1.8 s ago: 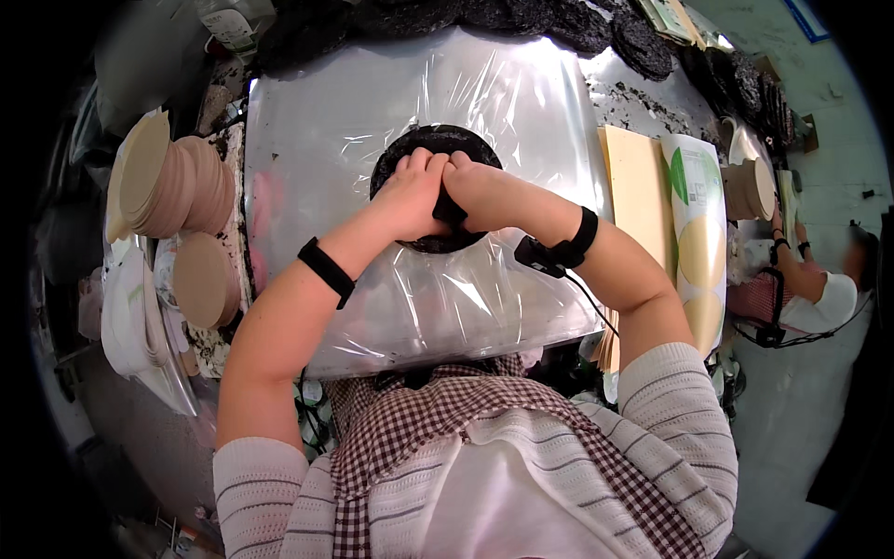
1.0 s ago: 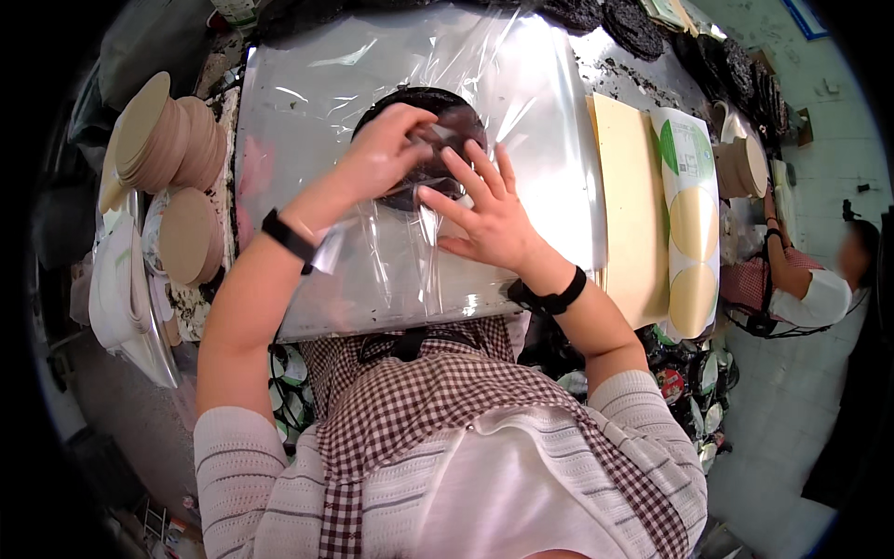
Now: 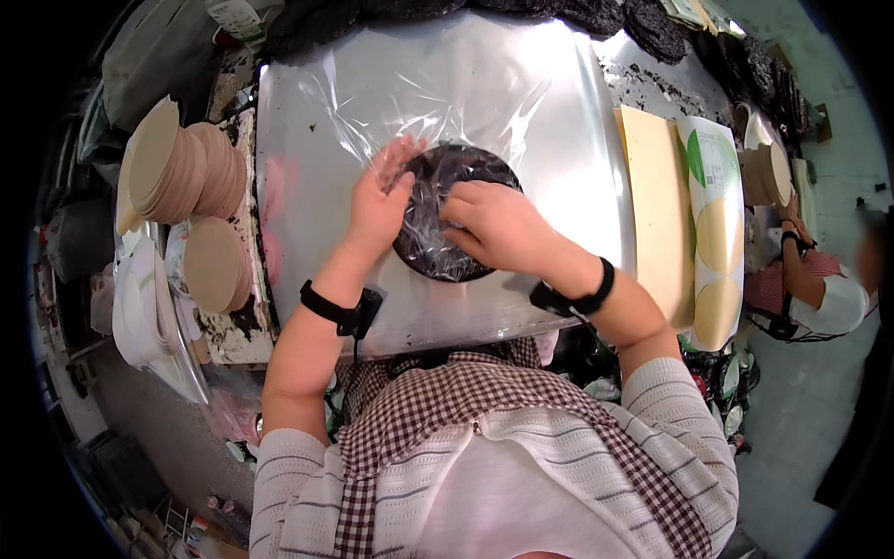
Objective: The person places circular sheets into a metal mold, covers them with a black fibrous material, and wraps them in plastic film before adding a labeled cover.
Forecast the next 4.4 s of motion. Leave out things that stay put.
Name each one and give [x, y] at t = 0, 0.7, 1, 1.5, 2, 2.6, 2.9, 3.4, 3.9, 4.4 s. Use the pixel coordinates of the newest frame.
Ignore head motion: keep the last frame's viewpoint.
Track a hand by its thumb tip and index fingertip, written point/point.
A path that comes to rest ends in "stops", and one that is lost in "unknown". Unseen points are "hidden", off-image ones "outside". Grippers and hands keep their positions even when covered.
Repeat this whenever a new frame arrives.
metal ring mold: [455, 212] [465, 202] [465, 202] [465, 202] [454, 200] [456, 203] [566, 249] [548, 216] [529, 226] [364, 319]
clear plastic film sheet: [444, 175] [464, 208] [456, 203] [458, 198] [454, 200] [456, 203] [456, 217] hidden hidden hidden
round green and white label: [711, 158] [711, 158] [711, 158] [780, 177] [455, 194] [460, 204] [459, 216] hidden hidden hidden
clear plastic film sheet: hidden hidden hidden hidden hidden hidden hidden hidden [426, 218] [444, 204]
left hand: [409, 181]/[404, 144] [456, 221]/[470, 172] [461, 231]/[475, 165] [459, 213]/[473, 158] [472, 209]/[470, 167] [485, 234]/[492, 180] [546, 340]/[572, 312] [333, 330]/[323, 322] [345, 276]/[346, 265] [344, 195]/[351, 200]
right hand: [461, 221]/[469, 196] [466, 235]/[465, 204] [597, 161]/[601, 144] [787, 192]/[776, 194] [490, 242]/[473, 180] [500, 193]/[471, 171] [623, 228]/[628, 229] [581, 191]/[575, 165] [568, 352]/[583, 325] [461, 363]/[464, 331]

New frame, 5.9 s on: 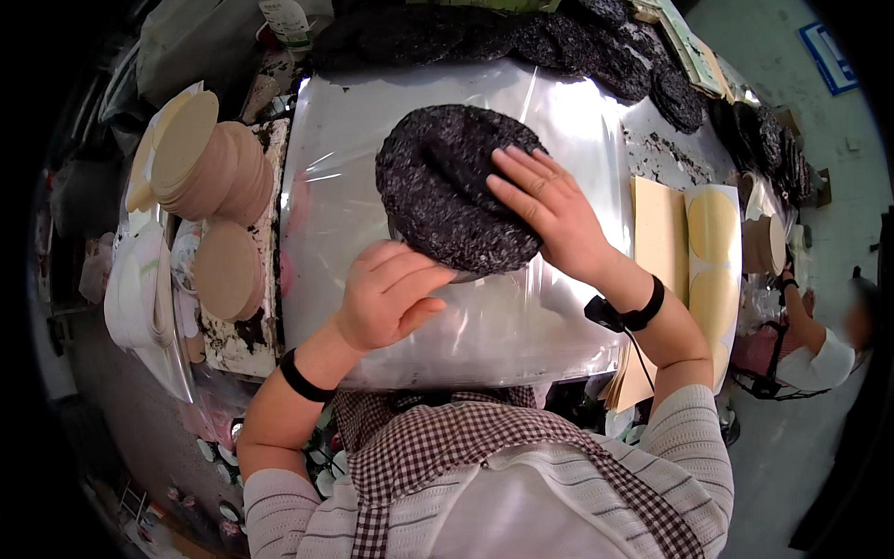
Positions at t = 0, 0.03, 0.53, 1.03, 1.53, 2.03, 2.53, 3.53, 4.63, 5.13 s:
clear plastic film sheet: [458, 238] [458, 238] [458, 238] [458, 238] [458, 238] [439, 233] [409, 206] [460, 277] [459, 261] [447, 255]
round black seaweed cake: [461, 187] [453, 216] [441, 238] [428, 240] hidden hidden hidden hidden hidden hidden
round black seaweed cake: hidden hidden hidden [413, 111] [438, 228] [424, 230] [439, 210] [461, 268] [462, 260] [462, 260]
left hand: [450, 296]/[451, 250] [445, 303]/[445, 252] [438, 286]/[435, 208] [329, 186]/[343, 178] [449, 268]/[463, 195] [434, 272]/[454, 208] [414, 333]/[394, 302] [427, 237]/[446, 216] [456, 268]/[493, 230] [452, 274]/[481, 238]
right hand: [523, 216]/[474, 186] [516, 239]/[467, 213] [422, 148]/[416, 116] [492, 146]/[443, 110] [476, 262]/[464, 226] [628, 243]/[612, 223] [440, 269]/[441, 247] [490, 291]/[457, 245] [732, 262]/[758, 264] [686, 234]/[690, 232]

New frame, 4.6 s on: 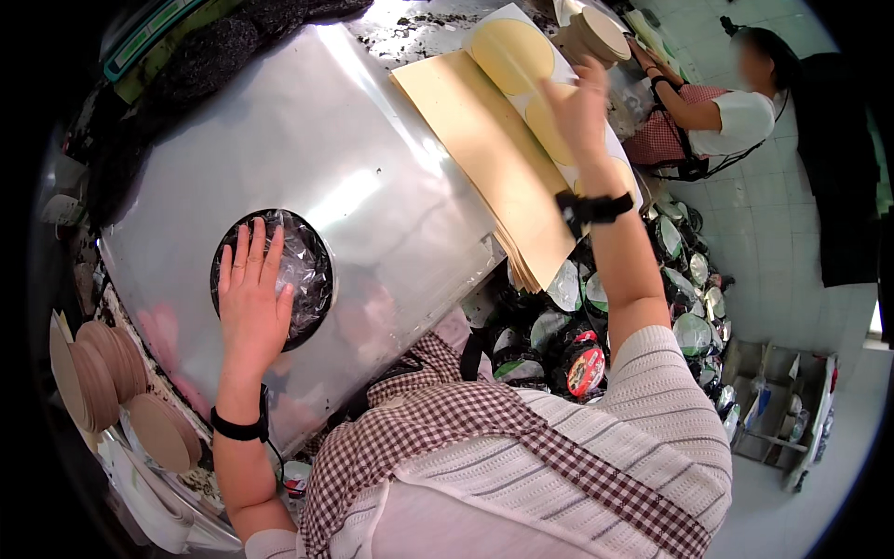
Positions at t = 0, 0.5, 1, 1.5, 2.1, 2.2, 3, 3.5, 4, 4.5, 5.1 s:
metal ring mold: [272, 281] [272, 281] [272, 281] [272, 281] [272, 281] [272, 281] [369, 202] [335, 231] [243, 350] [225, 254] [225, 254]
clear plastic film sheet: [275, 281] [265, 284] [269, 281] [272, 281] [267, 283] [267, 283] [256, 328] hidden hidden hidden hidden
round black seaweed cake: [272, 281] [272, 281] [272, 281] [272, 281] [272, 281] [272, 281] [255, 333] hidden hidden hidden hidden
round green and white label: hidden [511, 56] [512, 53] [587, 0] [264, 282] [265, 281] [255, 327] hidden hidden hidden hidden
clear plastic film sheet: hidden hidden hidden hidden hidden hidden hidden [285, 280] [275, 259] [284, 260] [271, 253]
left hand: [280, 288]/[279, 232] [282, 295]/[279, 246] [288, 291]/[257, 230] [294, 285]/[241, 234] [251, 283]/[202, 239] [240, 301]/[189, 263] [277, 313]/[252, 260] [263, 413]/[248, 411] [146, 346]/[150, 348] [265, 433]/[251, 400] [203, 494]/[182, 473]
right hand: [547, 74]/[580, 58] [494, 82]/[498, 78] [500, 68]/[512, 61] [569, 50]/[562, 32] [256, 300]/[224, 258] [255, 307]/[223, 268] [420, 161]/[406, 147] [376, 271]/[365, 250] [321, 371]/[319, 354] [418, 269]/[385, 231] [144, 142]/[122, 153]

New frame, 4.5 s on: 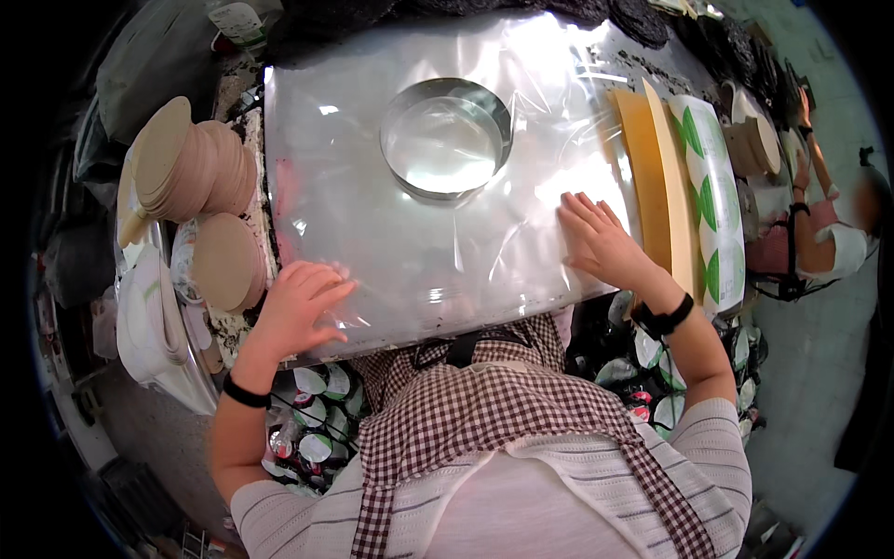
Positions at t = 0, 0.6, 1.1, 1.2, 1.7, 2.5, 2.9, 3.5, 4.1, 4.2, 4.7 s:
metal ring mold: [447, 138] [447, 138] [447, 138] [447, 138] [447, 138] [447, 138] [447, 138] [447, 138] [447, 138] [440, 150] [441, 191]
clear plastic film sheet: [447, 189] [443, 176] [443, 176] [443, 176] [443, 176] [443, 176] [443, 176] [443, 163] [401, 132] [418, 123] [436, 157]
brown cardboard disc: [223, 260] [220, 273] [451, 135] hidden hidden hidden hidden hidden hidden hidden hidden
round black seaweed cake: hidden [340, 15] [423, 40] [455, 131] [447, 160] hidden hidden hidden hidden hidden hidden
round black seaweed cake: hidden hidden hidden hidden hidden [446, 145] [431, 160] [435, 157] [426, 142] [434, 148] [440, 195]
left hand: [341, 322]/[354, 284] [227, 341]/[220, 309] [429, 182]/[414, 140] [444, 173]/[422, 113] [448, 209]/[431, 134] [439, 175]/[428, 130] [449, 174]/[437, 120] [461, 194]/[468, 141] [424, 223]/[404, 173] [427, 206]/[433, 159] [403, 153]/[404, 123]
right hand: [571, 259]/[563, 212] [364, 16]/[333, 13] [501, 57]/[448, 28] [509, 156]/[462, 138] [406, 98]/[402, 84] [494, 176]/[465, 149] [463, 167]/[452, 142] [586, 125]/[571, 98] [438, 186]/[455, 182] [435, 172]/[454, 170] [495, 191]/[495, 158]

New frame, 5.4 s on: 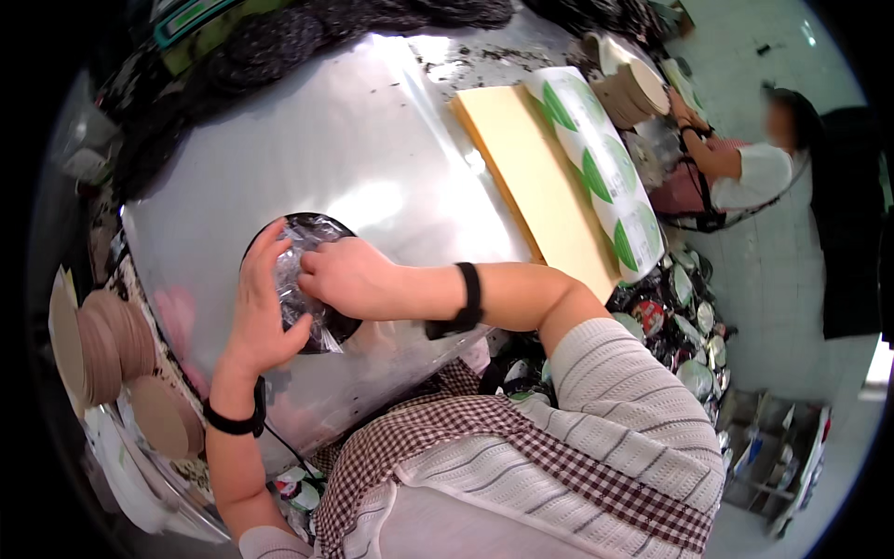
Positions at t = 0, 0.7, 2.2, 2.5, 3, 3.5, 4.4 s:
metal ring mold: [302, 284] [302, 284] [302, 284] [345, 319] [412, 244] [442, 195] [276, 262]
clear plastic film sheet: [302, 284] [304, 277] [291, 296] [294, 304] hidden hidden hidden
round black seaweed cake: [302, 284] [293, 273] [292, 294] [294, 304] hidden hidden hidden
round green and white label: [636, 240] [629, 239] [295, 296] [298, 300] hidden hidden hidden
clear plastic film sheet: hidden hidden hidden hidden hidden [324, 290] [297, 271]
left hand: [316, 304]/[304, 244] [312, 280]/[316, 229] [348, 305]/[323, 239] [407, 367]/[422, 334] [313, 528]/[311, 515] [268, 376]/[259, 380] [186, 424]/[156, 408]
right hand: [328, 301]/[315, 288] [603, 250]/[610, 242] [317, 267]/[281, 250] [426, 260]/[408, 284] [448, 192]/[430, 180] [477, 253]/[490, 244] [413, 254]/[394, 222]

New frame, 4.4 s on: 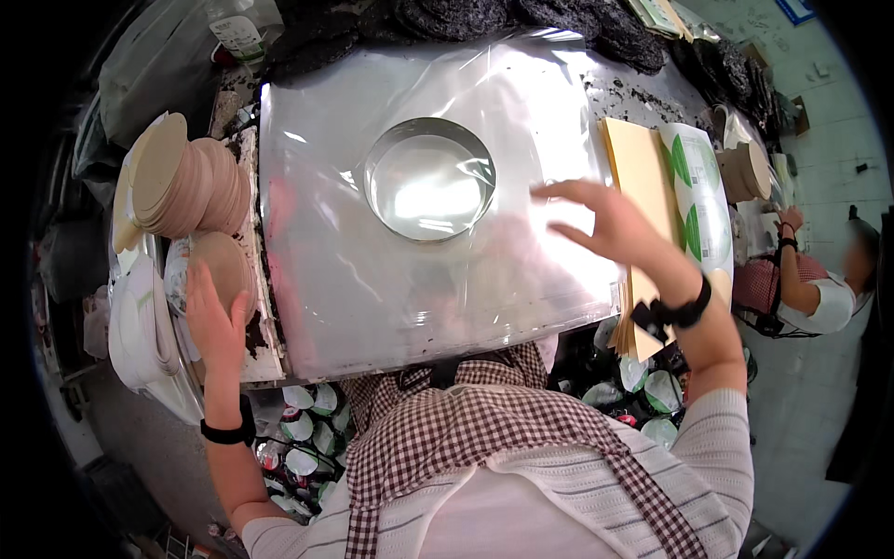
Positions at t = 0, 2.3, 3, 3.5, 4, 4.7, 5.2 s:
metal ring mold: [429, 180] [429, 180] [429, 180] [429, 180] [429, 196] [449, 196] [449, 196]
clear plastic film sheet: [436, 203] [436, 203] [436, 198] [431, 169] [408, 153] [455, 213] [451, 196]
round black seaweed cake: hidden [436, 175] [425, 186] [434, 181] [430, 195] [445, 198] [451, 194]
left hand: [240, 298]/[217, 270] [414, 182]/[402, 134] [453, 214]/[459, 162] [428, 221]/[423, 210] [422, 249]/[425, 223] [415, 171]/[430, 154] [440, 211]/[460, 158]
right hand: [545, 228]/[538, 195] [487, 200]/[451, 171] [527, 180]/[539, 117] [481, 261]/[461, 224] [429, 205]/[437, 201] [484, 203]/[449, 170] [468, 210]/[456, 197]

